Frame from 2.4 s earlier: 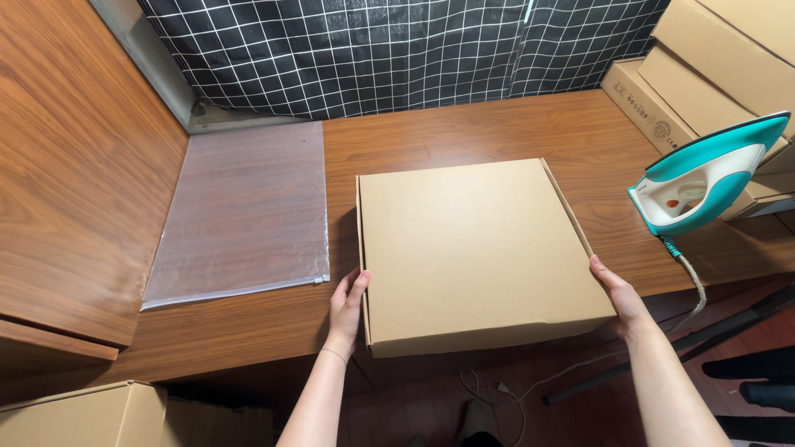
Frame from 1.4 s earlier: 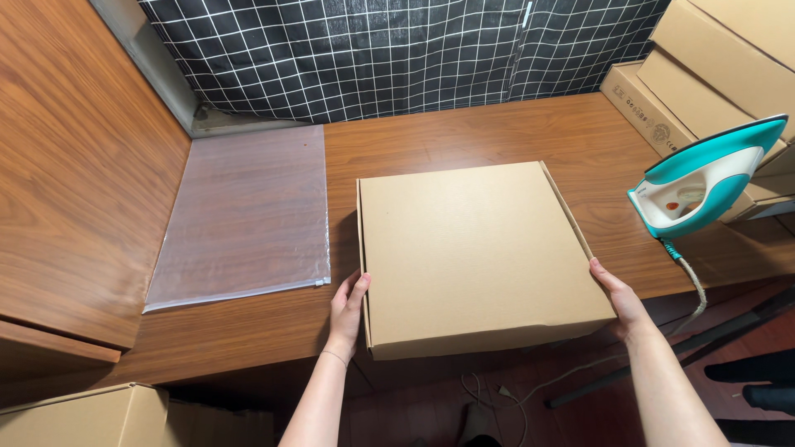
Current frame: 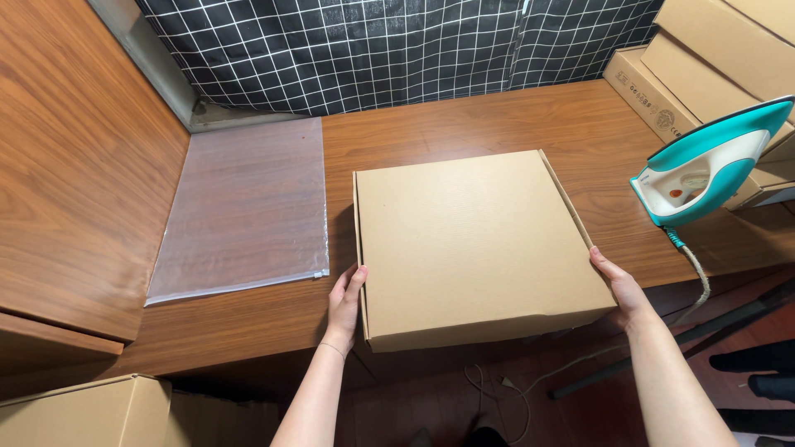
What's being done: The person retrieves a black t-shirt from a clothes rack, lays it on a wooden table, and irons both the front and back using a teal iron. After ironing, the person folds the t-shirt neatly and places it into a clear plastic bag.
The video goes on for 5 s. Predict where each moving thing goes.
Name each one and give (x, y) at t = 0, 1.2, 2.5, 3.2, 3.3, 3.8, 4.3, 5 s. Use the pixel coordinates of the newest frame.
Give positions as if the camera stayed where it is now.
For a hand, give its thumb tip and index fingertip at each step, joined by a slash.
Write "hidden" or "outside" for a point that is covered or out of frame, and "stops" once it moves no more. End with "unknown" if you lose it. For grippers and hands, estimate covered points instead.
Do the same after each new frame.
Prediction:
flat brown cardboard box: (475, 246) (490, 273) (508, 336) outside outside outside outside outside
left hand: (363, 269)/(364, 262) (372, 297)/(368, 295) (383, 377)/(392, 365) outside outside unknown
right hand: (593, 249)/(572, 255) (599, 273)/(587, 276) (640, 317)/(621, 310) (529, 327)/(519, 343) (473, 338)/(465, 351) outside (153, 364)/(181, 375) (102, 364)/(121, 334)

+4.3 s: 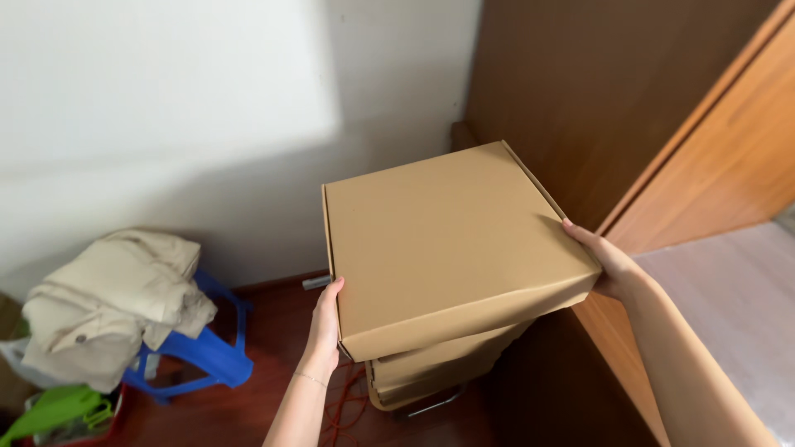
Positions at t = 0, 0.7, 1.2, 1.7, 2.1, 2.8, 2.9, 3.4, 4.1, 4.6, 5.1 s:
flat brown cardboard box: (447, 242) (393, 236) (370, 255) (370, 255) hidden hidden hidden hidden hidden hidden hidden
left hand: (338, 283)/(356, 283) (320, 288)/(315, 296) (320, 269)/(308, 260) (520, 294)/(527, 284) (677, 354)/(688, 349) outside outside outside outside unknown
right hand: (558, 222)/(544, 241) (479, 210)/(483, 205) (493, 214)/(487, 214) (696, 364)/(679, 356) outside unknown

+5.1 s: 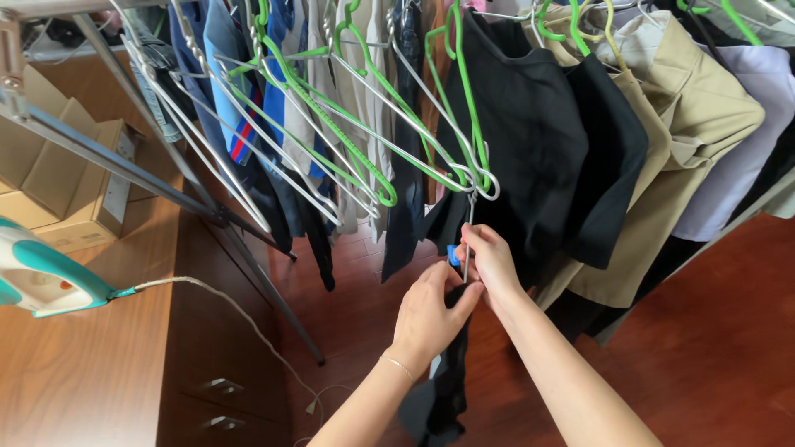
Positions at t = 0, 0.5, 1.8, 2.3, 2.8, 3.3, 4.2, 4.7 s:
black printed t-shirt: (445, 372) (443, 342) (357, 306) (360, 332) (362, 349) (335, 341) outside outside
white wire hanger: (467, 251) (481, 262) (507, 96) (496, 95) (496, 95) hidden hidden hidden
left hand: (480, 288)/(460, 289) (491, 346)/(464, 354) (335, 245)/(320, 275) (336, 257)/(314, 291) (316, 333)/(305, 315) (300, 427)/(300, 406) outside unknown
right hand: (464, 223)/(463, 238) (470, 224)/(482, 232) (497, 61)/(491, 71) (425, 248)/(420, 246) (336, 267)/(320, 267) (280, 287)/(267, 293) (292, 310)/(290, 308) (218, 383)/(216, 379)

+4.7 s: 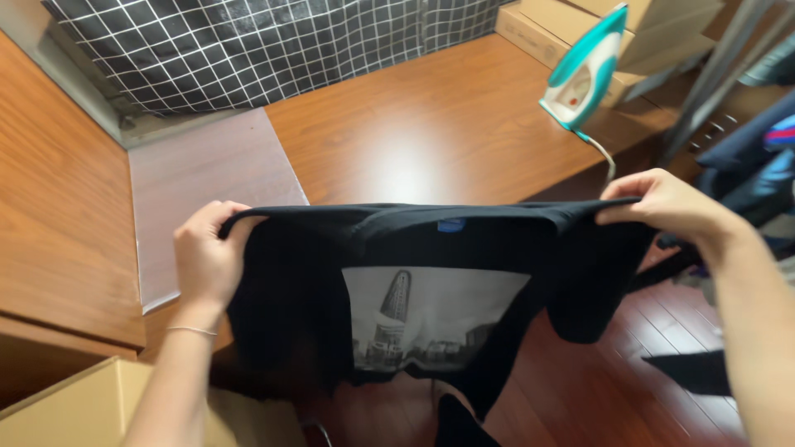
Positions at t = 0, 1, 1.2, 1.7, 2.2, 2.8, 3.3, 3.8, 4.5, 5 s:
black printed t-shirt: (429, 304) (405, 219) (403, 222) (405, 235) (405, 229) (400, 219) (398, 226) (399, 223) (408, 206) (419, 202)
left hand: (260, 213)/(256, 218) (288, 119)/(279, 132) (280, 118)/(262, 126) (240, 180)/(228, 188) (365, 139)/(346, 126) (362, 143)/(343, 133) (334, 163)/(310, 151) (330, 192)/(317, 184) (339, 232)/(340, 243) (341, 241)/(340, 247)
right hand: (598, 218)/(601, 215) (412, 75)/(427, 81) (413, 71)/(438, 68) (492, 96)/(504, 91) (499, 94)/(496, 100) (520, 77)/(526, 56) (467, 102)/(469, 91) (493, 127)/(493, 127) (504, 149)/(509, 157) (499, 153)/(502, 154)

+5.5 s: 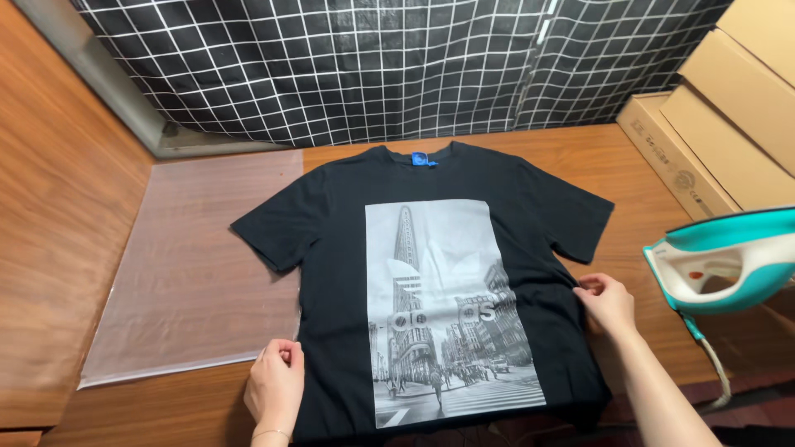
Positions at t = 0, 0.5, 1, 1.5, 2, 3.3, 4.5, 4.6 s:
left hand: (295, 347)/(296, 354) (303, 399)/(298, 403) (272, 398)/(275, 403) (303, 416)/(299, 422) (319, 367)/(304, 350) (396, 223)/(383, 198) (396, 249)/(385, 224) (396, 250)/(385, 225)
right hand: (576, 290)/(579, 285) (572, 346)/(583, 351) (616, 328)/(622, 328) (584, 371)/(596, 383) (567, 327)/(567, 308) (469, 215)/(471, 190) (671, 286)/(737, 303) (699, 285)/(745, 300)

